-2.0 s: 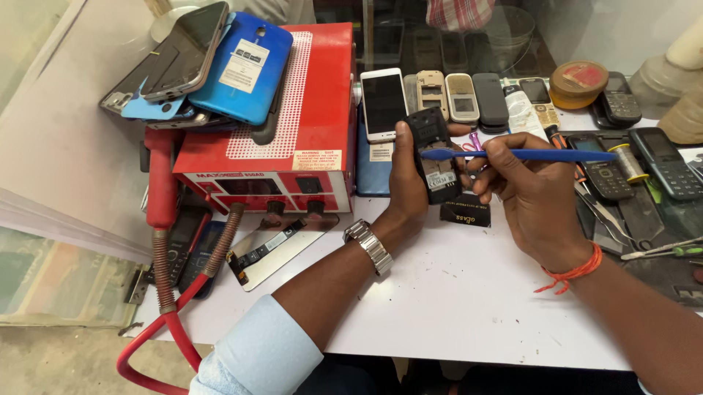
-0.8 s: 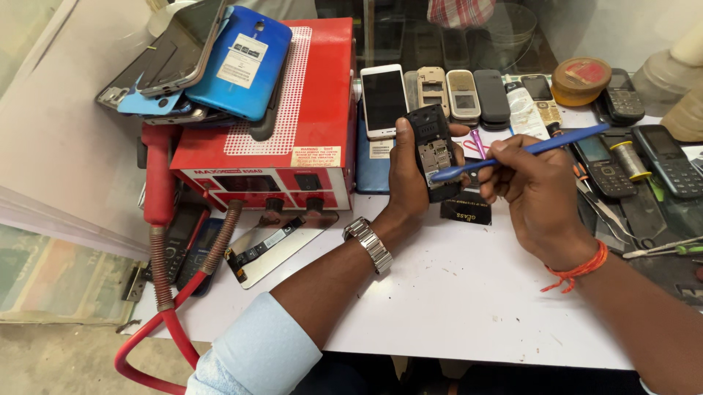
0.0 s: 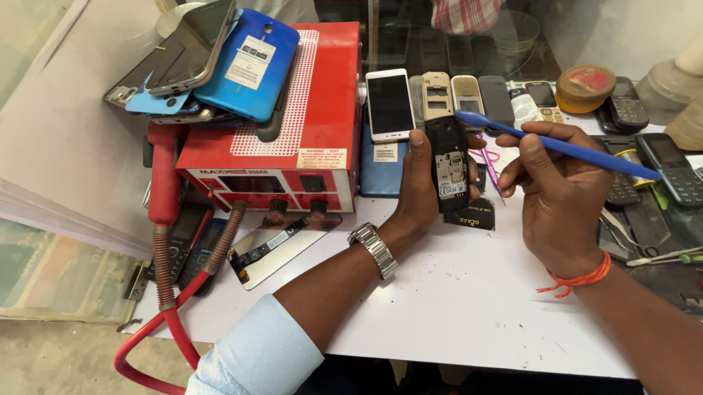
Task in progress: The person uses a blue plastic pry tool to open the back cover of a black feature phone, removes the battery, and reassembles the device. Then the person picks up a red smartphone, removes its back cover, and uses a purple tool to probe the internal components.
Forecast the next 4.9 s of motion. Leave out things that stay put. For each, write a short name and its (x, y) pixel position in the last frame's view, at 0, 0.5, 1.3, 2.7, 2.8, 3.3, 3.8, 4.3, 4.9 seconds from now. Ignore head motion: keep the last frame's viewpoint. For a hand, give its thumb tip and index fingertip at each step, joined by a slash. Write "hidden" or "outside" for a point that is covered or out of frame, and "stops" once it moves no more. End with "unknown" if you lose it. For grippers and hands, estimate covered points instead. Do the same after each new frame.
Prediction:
black Nokia feature phone: (448, 163) (452, 160) (428, 146) (442, 142) (445, 142) (471, 155) (476, 154) (476, 154) (485, 165)
blue toothbrush: (558, 146) (547, 188) (539, 180) (501, 234) stops
left hand: (412, 134)/(478, 146) (414, 145)/(481, 143) (400, 122)/(437, 134) (436, 119)/(434, 131) (442, 124)/(438, 131) (497, 154)/(473, 139) (482, 159)/(466, 125) (475, 161)/(463, 119) (490, 176)/(477, 132)
right hand: (530, 138)/(528, 127) (501, 178)/(498, 179) (503, 175)/(499, 168) (508, 146)/(497, 120) (481, 160)/(480, 130) (482, 181)/(471, 145) (468, 177)/(464, 161) (481, 176)/(480, 156) (468, 192)/(467, 182)

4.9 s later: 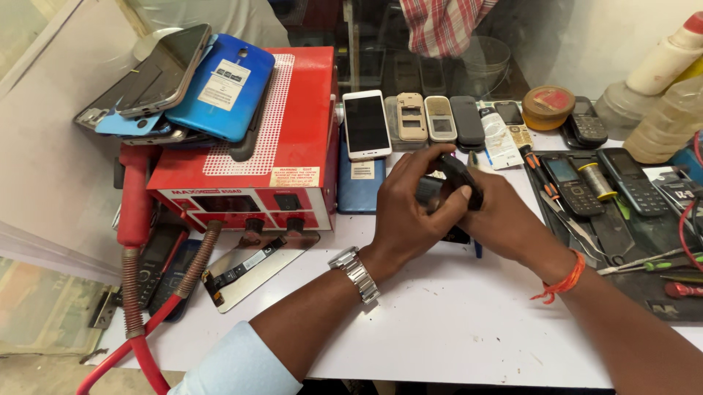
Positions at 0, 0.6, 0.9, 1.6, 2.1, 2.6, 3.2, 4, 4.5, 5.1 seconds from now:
black Nokia feature phone: (459, 181) (463, 191) (461, 198) (461, 198) (472, 203) (459, 184) (437, 169) (436, 170) (439, 170) (454, 162)
left hand: (463, 191)/(449, 149) (473, 208)/(458, 162) (473, 216)/(458, 167) (477, 216)/(452, 184) (447, 177)/(470, 153) (447, 166)/(458, 149) (424, 150)/(440, 155) (424, 152)/(437, 154) (434, 153)/(426, 144) (454, 169)/(423, 120)
right hand: (445, 207)/(444, 197) (443, 213)/(440, 199) (445, 212)/(442, 185) (440, 211)/(438, 197) (486, 169)/(446, 218) (511, 136)/(441, 181) (483, 153)/(424, 190) (482, 152)/(420, 195) (469, 151)/(437, 184) (509, 135)/(450, 165)

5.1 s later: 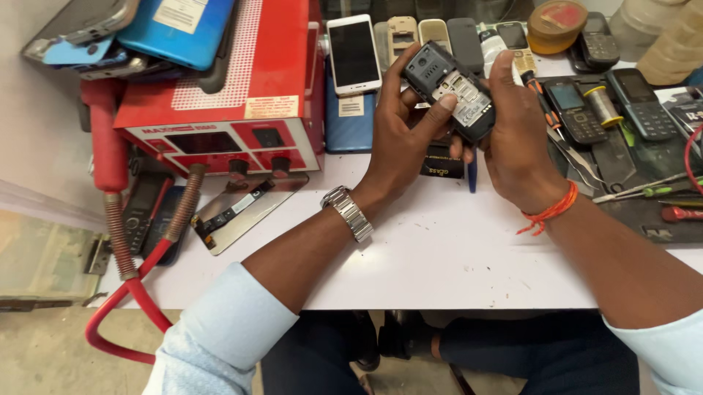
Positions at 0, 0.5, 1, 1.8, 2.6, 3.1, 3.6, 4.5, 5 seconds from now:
black Nokia feature phone: (450, 92) (394, 63) (392, 74) (403, 90) (406, 93) (402, 95) (387, 92) (402, 107) (401, 107)
blue toothbrush: (472, 172) (472, 172) (472, 172) (472, 172) (472, 172) (472, 172) (472, 172) (472, 172) (490, 81)
left hand: (449, 100)/(416, 46) (389, 72)/(348, 42) (383, 78)/(355, 52) (372, 65)/(376, 55) (377, 63)/(385, 63) (380, 65)/(382, 54) (358, 62)/(365, 52) (370, 70)/(386, 65) (368, 66)/(386, 60)
right hand: (510, 55)/(445, 96) (528, 46)/(537, 20) (452, 106)/(451, 88) (442, 114)/(447, 90) (475, 142)/(478, 109) (564, 173)/(597, 150) (517, 91)/(537, 73) (461, 119)/(493, 90) (493, 85)/(507, 42)

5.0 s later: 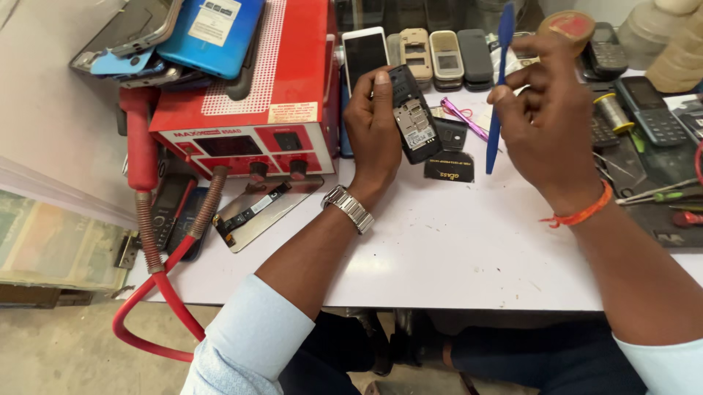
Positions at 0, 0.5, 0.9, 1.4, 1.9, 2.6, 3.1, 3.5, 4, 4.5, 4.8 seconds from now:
black Nokia feature phone: (412, 114) (418, 116) (420, 117) (419, 113) (421, 117) (416, 110) (418, 111) (416, 109) (417, 111) (432, 125) (437, 123)
blue toothbrush: (499, 89) (517, 104) (515, 138) (521, 114) (531, 112) (549, 106) (487, 128) (471, 136) (467, 174) stops
left hand: (381, 75)/(398, 70) (389, 76)/(409, 77) (391, 74)/(409, 72) (387, 74)/(409, 69) (395, 80)/(410, 69) (389, 78)/(399, 58) (394, 79)/(404, 60) (383, 74)/(400, 60) (384, 75)/(402, 63) (398, 92)/(421, 76) (400, 86)/(427, 80)
right hand: (502, 92)/(515, 52) (477, 109)/(498, 72) (490, 103)/(456, 131) (491, 85)/(481, 121) (498, 87)/(499, 124) (542, 64)/(532, 110) (464, 110)/(468, 101) (482, 134)/(465, 115) (461, 117)/(455, 105) (454, 126)/(446, 117) (460, 123)/(451, 115)

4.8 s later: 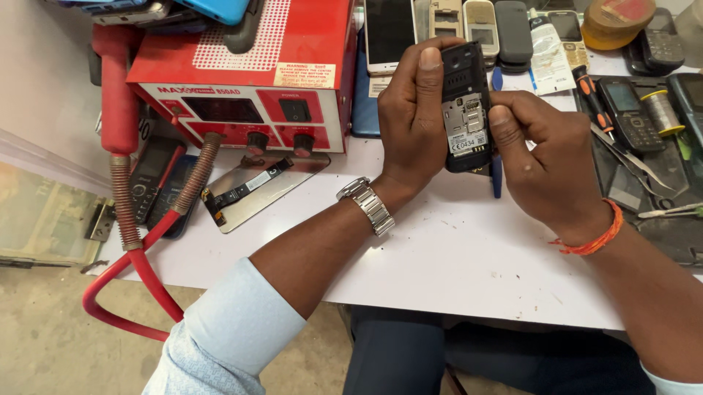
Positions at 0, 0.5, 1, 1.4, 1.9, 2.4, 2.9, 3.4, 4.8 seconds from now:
black Nokia feature phone: (465, 106) (464, 106) (460, 104) (461, 113) (471, 118) (476, 117) (472, 108) (473, 104) (480, 100)
left hand: (430, 57)/(459, 54) (429, 57)/(460, 54) (427, 55)/(451, 60) (428, 67)/(425, 101) (437, 78)/(437, 97) (449, 75)/(450, 91) (441, 61)/(465, 60) (450, 58)/(469, 49) (472, 71)/(468, 34)
right hand: (492, 108)/(481, 99) (490, 109)/(480, 102) (487, 106)/(478, 102) (490, 98)/(481, 111) (502, 103)/(483, 115) (502, 100)/(488, 111) (499, 110)/(492, 105) (456, 158)/(483, 85) (514, 108)/(452, 108)

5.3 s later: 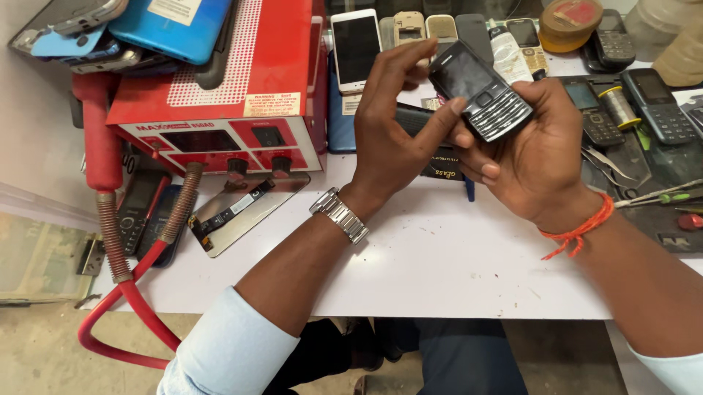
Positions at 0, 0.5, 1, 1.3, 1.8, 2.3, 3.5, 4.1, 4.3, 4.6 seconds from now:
black Nokia feature phone: (481, 92) (482, 92) (481, 92) (481, 94) (481, 95) (472, 103) (454, 127) (460, 102) (446, 101) (442, 92)
left hand: (459, 104)/(431, 50) (480, 129)/(454, 59) (488, 140)/(460, 60) (488, 139)/(463, 60) (486, 143)/(467, 58) (476, 134)/(454, 51) (444, 127)/(459, 80) (480, 155)/(445, 46) (446, 108)/(427, 34) (391, 76)/(421, 42)
right hand: (523, 79)/(457, 109) (522, 69)/(467, 105) (516, 70)/(466, 109) (517, 69)/(464, 102) (506, 76)/(468, 102) (484, 92)/(471, 120) (454, 113)/(447, 145) (490, 94)/(456, 125) (480, 97)/(446, 124) (470, 106)/(428, 127)

